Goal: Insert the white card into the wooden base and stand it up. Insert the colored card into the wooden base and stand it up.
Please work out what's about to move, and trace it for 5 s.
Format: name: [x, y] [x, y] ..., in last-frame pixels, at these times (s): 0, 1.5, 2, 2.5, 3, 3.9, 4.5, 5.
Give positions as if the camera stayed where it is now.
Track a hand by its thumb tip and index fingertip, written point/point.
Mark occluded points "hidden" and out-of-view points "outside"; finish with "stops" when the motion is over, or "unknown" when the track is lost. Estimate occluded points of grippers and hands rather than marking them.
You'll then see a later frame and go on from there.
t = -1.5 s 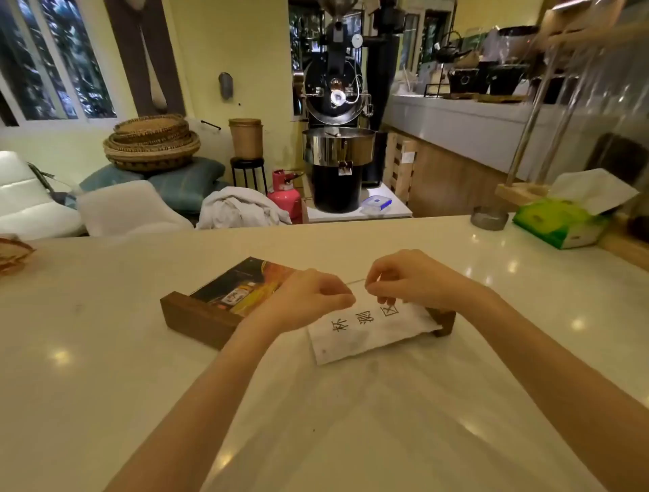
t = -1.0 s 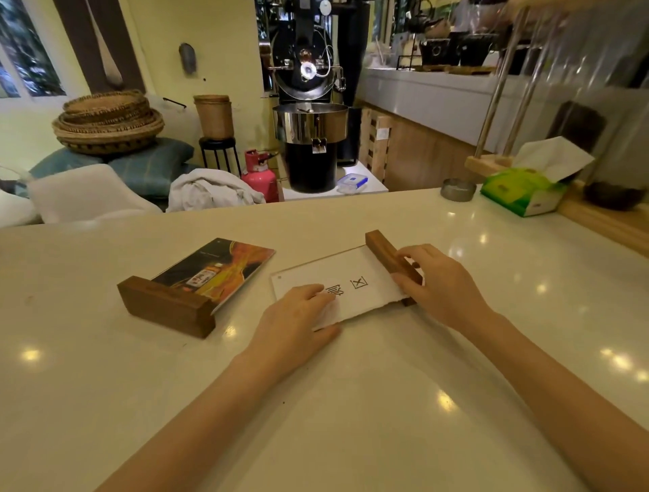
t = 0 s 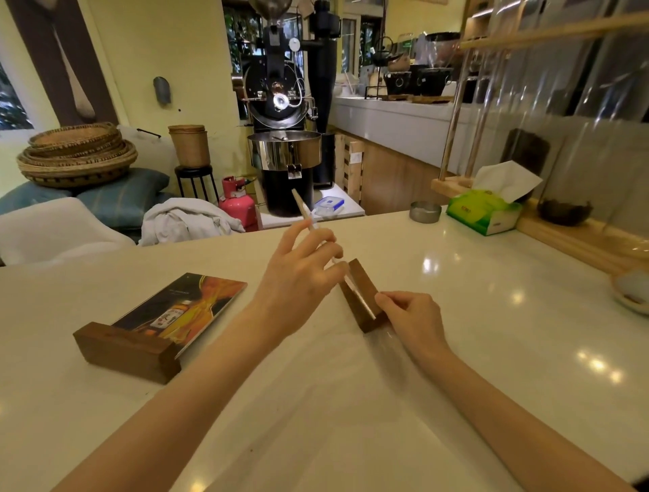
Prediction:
white text sign with wooden base: [340, 266] [369, 254] stops
colored whisky card with wooden base: [165, 323] [180, 318] [172, 322] [190, 292] [196, 286] [188, 297] [238, 286] [254, 282]
left hand: [332, 277]/[338, 272] [166, 298]/[166, 292] [115, 314]/[116, 326] [137, 314]/[136, 304] [156, 328]/[156, 320] [208, 372]/[163, 338] [259, 373]/[239, 311] [261, 365]/[253, 302]
right hand: [379, 294]/[376, 292] [250, 270]/[241, 273] [187, 332]/[191, 339] [209, 310]/[210, 309] [233, 307]/[229, 302] [238, 348]/[208, 336] [268, 353]/[258, 335] [268, 342]/[262, 331]

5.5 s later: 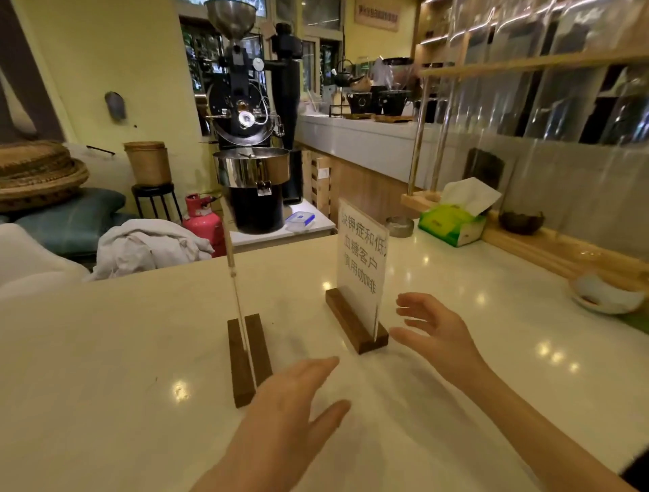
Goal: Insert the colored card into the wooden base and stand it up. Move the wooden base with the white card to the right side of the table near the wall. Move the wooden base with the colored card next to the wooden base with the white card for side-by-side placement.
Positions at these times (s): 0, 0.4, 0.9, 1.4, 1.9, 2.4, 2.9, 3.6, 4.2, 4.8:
white text sign with wooden base: [360, 277] [360, 277] [393, 264] [465, 250] [501, 238] [507, 235] [517, 232] stops
colored whisky card with wooden base: [239, 309] [239, 309] [239, 309] [239, 309] [239, 309] [239, 309] [239, 309] [239, 309] [241, 313] [256, 305]
left hand: [361, 380]/[361, 348] [370, 342]/[361, 324] [413, 318]/[407, 305] [487, 293]/[484, 283] [525, 276]/[513, 273] [538, 269]/[522, 268] [533, 260]/[506, 240] [356, 308]/[339, 284] [253, 390]/[234, 355] [266, 385]/[259, 347]
right hand: [387, 334]/[394, 300] [368, 350]/[358, 316] [413, 321]/[401, 303] [491, 269]/[486, 269] [545, 238]/[540, 232] [558, 235]/[555, 231] [548, 226]/[550, 220] [339, 290]/[335, 268] [235, 365]/[241, 325] [260, 350]/[256, 328]

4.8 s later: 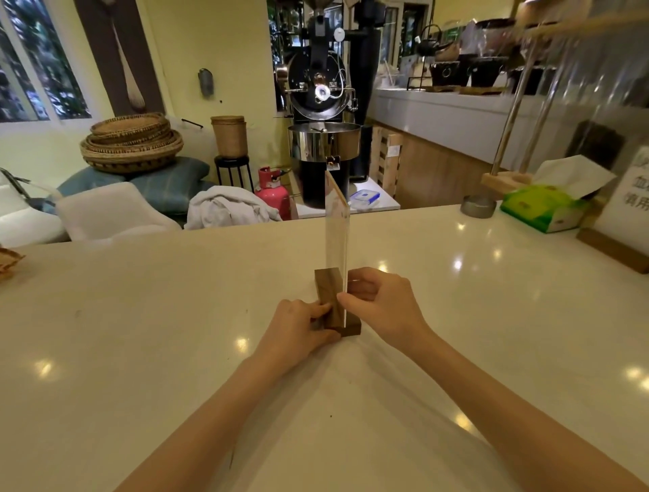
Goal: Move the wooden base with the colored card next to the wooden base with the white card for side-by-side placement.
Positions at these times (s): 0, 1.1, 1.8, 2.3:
colored whisky card with wooden base: [337, 258] [563, 217] [626, 209] [629, 209]
left hand: [340, 329]/[335, 297] [567, 275]/[557, 266] [630, 268]/[612, 262] [631, 263]/[617, 259]
right hand: [340, 296]/[337, 277] [579, 247]/[568, 239] [644, 238]/[646, 233] outside

